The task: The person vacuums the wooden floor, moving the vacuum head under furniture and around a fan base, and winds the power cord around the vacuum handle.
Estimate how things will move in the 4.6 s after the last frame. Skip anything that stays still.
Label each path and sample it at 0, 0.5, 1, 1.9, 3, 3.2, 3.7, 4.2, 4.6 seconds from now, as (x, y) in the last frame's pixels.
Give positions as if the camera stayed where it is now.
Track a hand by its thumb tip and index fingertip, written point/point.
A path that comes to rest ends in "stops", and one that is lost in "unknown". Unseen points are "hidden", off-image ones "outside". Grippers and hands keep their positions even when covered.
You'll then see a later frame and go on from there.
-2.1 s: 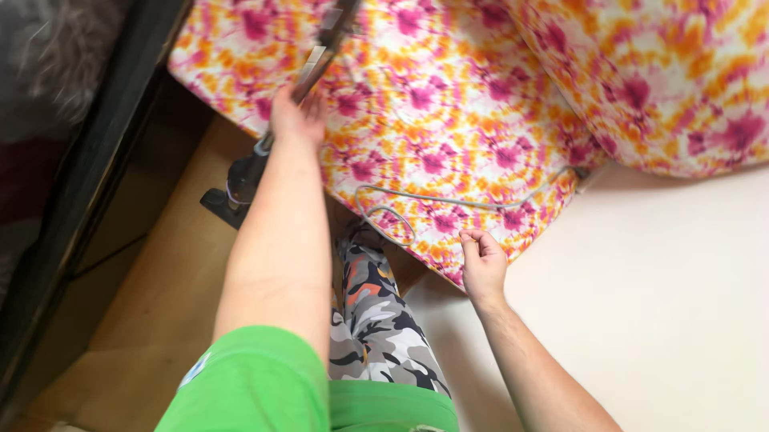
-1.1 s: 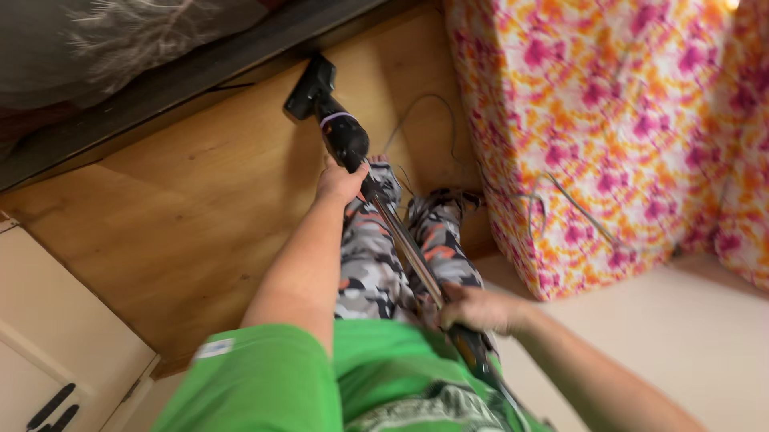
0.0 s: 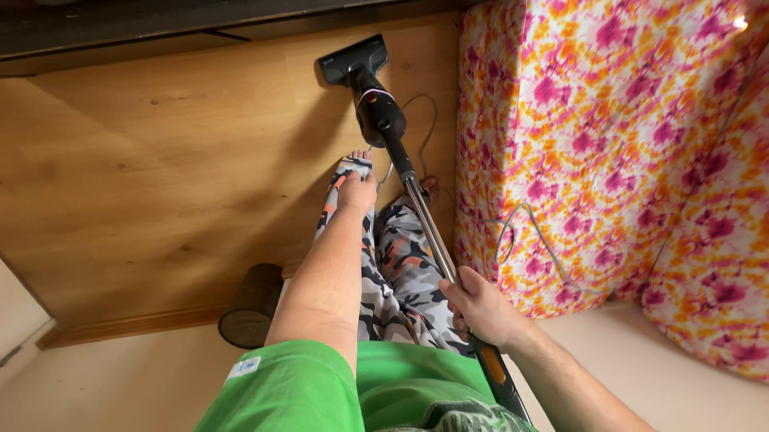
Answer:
black stick vacuum cleaner: (405, 170) (453, 194) (504, 222) (509, 204) (241, 244) (312, 266) (413, 311) (473, 303) (450, 295)
gray power cord: (387, 176) (390, 165) (410, 199) (399, 214) (222, 244) (251, 225) (314, 221) (380, 210) (375, 177)
left hand: (372, 174)/(361, 178) (407, 189)/(383, 184) (436, 259)/(421, 271) (383, 315)/(391, 307) (155, 290)/(168, 292) (193, 261)/(203, 267) (267, 235)/(270, 241) (383, 208)/(373, 213) (431, 139)/(411, 137)
right hand: (441, 286)/(456, 297) (519, 328)/(522, 313) (566, 353)/(570, 347) (518, 277)/(524, 272) (306, 337)/(321, 320) (335, 365)/(345, 361) (391, 386)/(392, 408) (440, 371)/(426, 381) (300, 393)/(304, 355)

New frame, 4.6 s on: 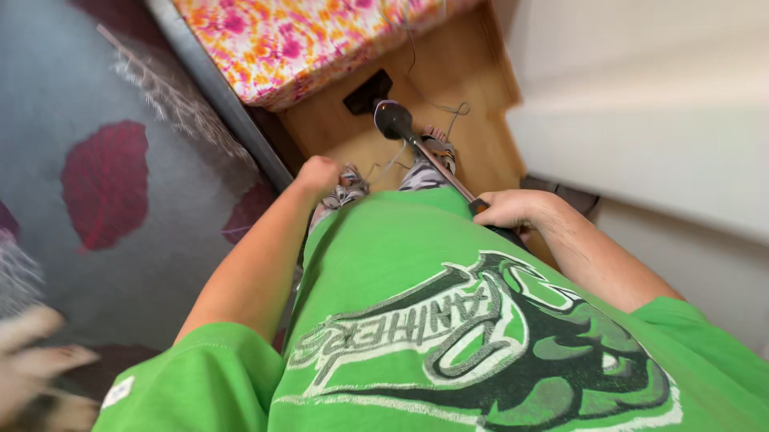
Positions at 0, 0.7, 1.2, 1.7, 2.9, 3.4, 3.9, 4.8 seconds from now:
black stick vacuum cleaner: (416, 140) (450, 196) (535, 205) (528, 173) (483, 51) (480, 1) (439, 92) (504, 240)
gray power cord: (387, 167) (382, 201) (440, 174) (437, 161) (399, 53) (391, 19) (375, 89) (433, 172)
left hand: (339, 172)/(344, 181) (340, 191)/(339, 191) (377, 199)/(373, 191) (398, 183)/(395, 180) (344, 49)/(331, 61) (343, 44)/(329, 54) (325, 63)/(314, 70) (413, 157)/(399, 154)
right hand: (476, 226)/(471, 218) (513, 354)/(506, 324) (532, 337)/(528, 322) (524, 276)/(527, 269) (423, 132)/(431, 130) (411, 46)/(414, 57) (377, 190)/(382, 186) (436, 304)/(447, 293)

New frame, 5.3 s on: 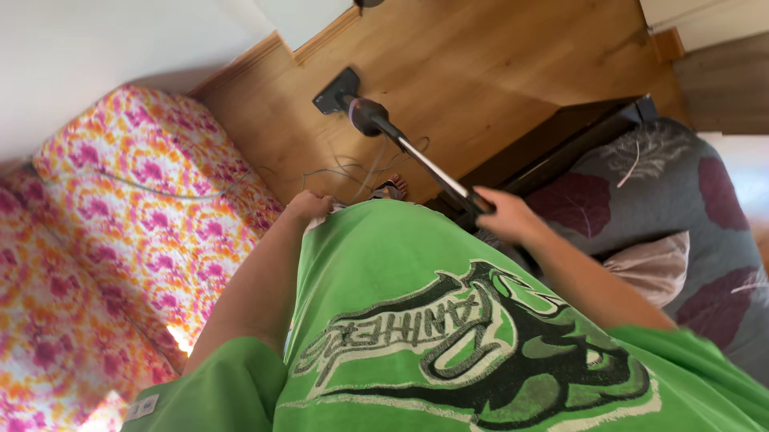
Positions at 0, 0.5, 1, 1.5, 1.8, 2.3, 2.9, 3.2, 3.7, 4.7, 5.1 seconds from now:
black stick vacuum cleaner: (398, 137) (459, 126) (434, 126) (375, 230) (439, 182) (579, 92) (638, 15) outside outside outside outside
gray power cord: (363, 182) (384, 153) (332, 104) (335, 121) (353, 111) (442, 92) (506, 9) outside outside outside outside
left hand: (329, 198)/(327, 209) (344, 166)/(342, 174) (283, 97)/(268, 105) (299, 100)/(287, 100) (309, 80)/(292, 78) (383, 107)/(367, 115) (441, 20)/(431, 32) outside outside/(543, 13) outside outside
right hand: (481, 224)/(476, 191) (469, 231)/(475, 226) (400, 248)/(410, 241) (336, 311)/(346, 312) (378, 267)/(380, 269) (541, 154)/(535, 167) (575, 69)/(565, 79) (630, 38)/(620, 52) (731, 15)/(724, 29) outside outside

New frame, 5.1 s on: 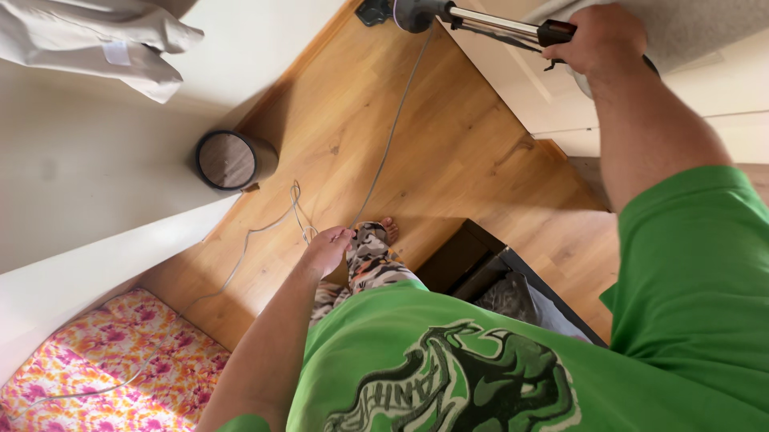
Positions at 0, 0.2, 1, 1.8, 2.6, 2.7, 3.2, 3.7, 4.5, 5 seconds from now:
black stick vacuum cleaner: (449, 12) (432, 49) (411, 204) (352, 115) (359, 130) (365, 146) (336, 206) (286, 223) (391, 252) (372, 254)
gray power cord: (370, 192) (374, 196) (342, 257) (287, 198) (297, 181) (299, 181) (236, 224) (235, 229) (292, 218) (293, 210)
round bin with wood-look lid: (232, 161) (232, 161) (232, 161) (232, 161) (228, 154) (229, 157) (276, 220) (273, 238) (257, 189) (227, 157)
left hand: (348, 232)/(352, 235) (341, 246)/(344, 251) (314, 268)/(313, 273) (263, 213)/(259, 207) (253, 174)/(256, 173) (255, 178)/(256, 178) (294, 242)/(294, 246) (297, 256)/(296, 260) (275, 212)/(275, 216) (242, 179)/(246, 180)
right hand: (549, 62)/(573, 44) (534, 99)/(557, 75) (454, 312)/(461, 306) (366, 191)/(372, 192) (377, 176)/(371, 194) (383, 194)/(378, 211) (369, 243)/(376, 259) (318, 257)/(327, 273) (417, 293)/(423, 314) (391, 298)/(391, 317)

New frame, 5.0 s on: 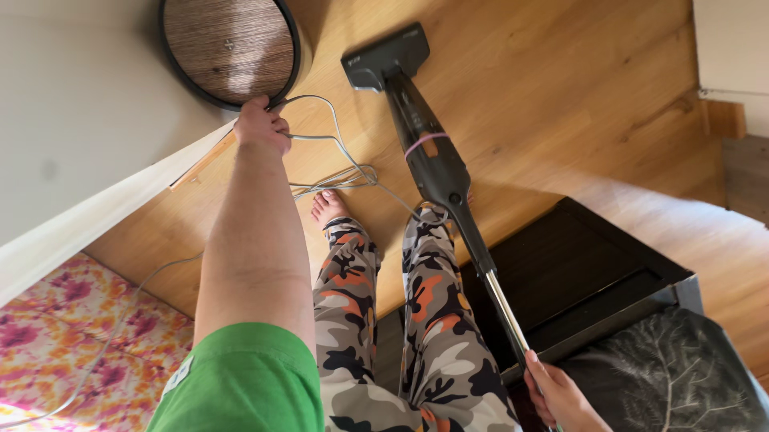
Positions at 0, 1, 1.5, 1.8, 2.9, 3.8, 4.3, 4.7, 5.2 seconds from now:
black stick vacuum cleaner: (484, 264) (577, 390) outside outside outside outside outside outside outside
gray power cord: (348, 168) (363, 236) (404, 208) (418, 218) (280, 238) (96, 304) stops
round bin with wood-look lid: (231, 43) (256, 61) (256, 61) (256, 61) (256, 61) (256, 61) (256, 61) (256, 61) hidden
left hand: (260, 97)/(266, 100) (369, 318)/(356, 322) (444, 388)/(443, 387) (435, 425)/(431, 429) outside outside outside outside outside
right hand: (531, 354)/(533, 387) outside (762, 256)/(748, 275) outside outside outside outside outside outside

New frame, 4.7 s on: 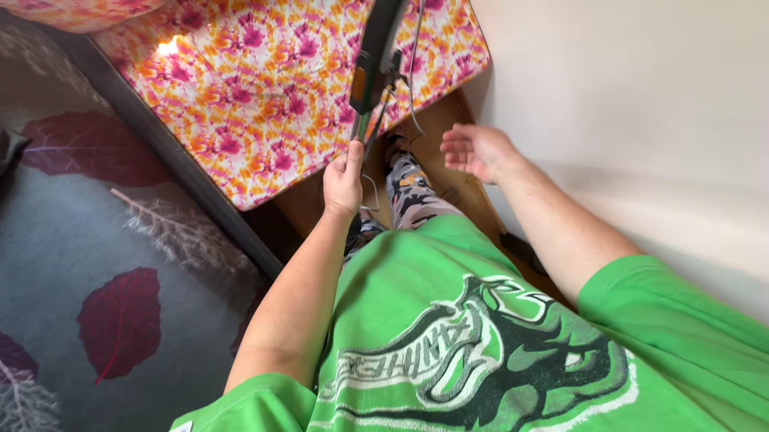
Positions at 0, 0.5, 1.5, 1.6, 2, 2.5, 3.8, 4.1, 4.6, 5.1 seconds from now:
black stick vacuum cleaner: (359, 130) outside (361, 14) (360, 15) (363, 15) (325, 32) outside outside outside outside
gray power cord: (412, 102) (412, 102) (436, 100) (437, 99) (443, 90) (448, 99) (322, 295) (293, 322) (388, 373) (296, 308)
left hand: (360, 143)/(356, 174) outside/(358, 51) (364, 15)/(366, 51) (363, 15)/(366, 51) (366, 17)/(368, 55) (328, 33)/(339, 71) outside outside outside outside
right hand: (459, 123)/(450, 136) (432, 34)/(438, 38) outside outside outside (381, 117)/(370, 88) outside outside outside outside

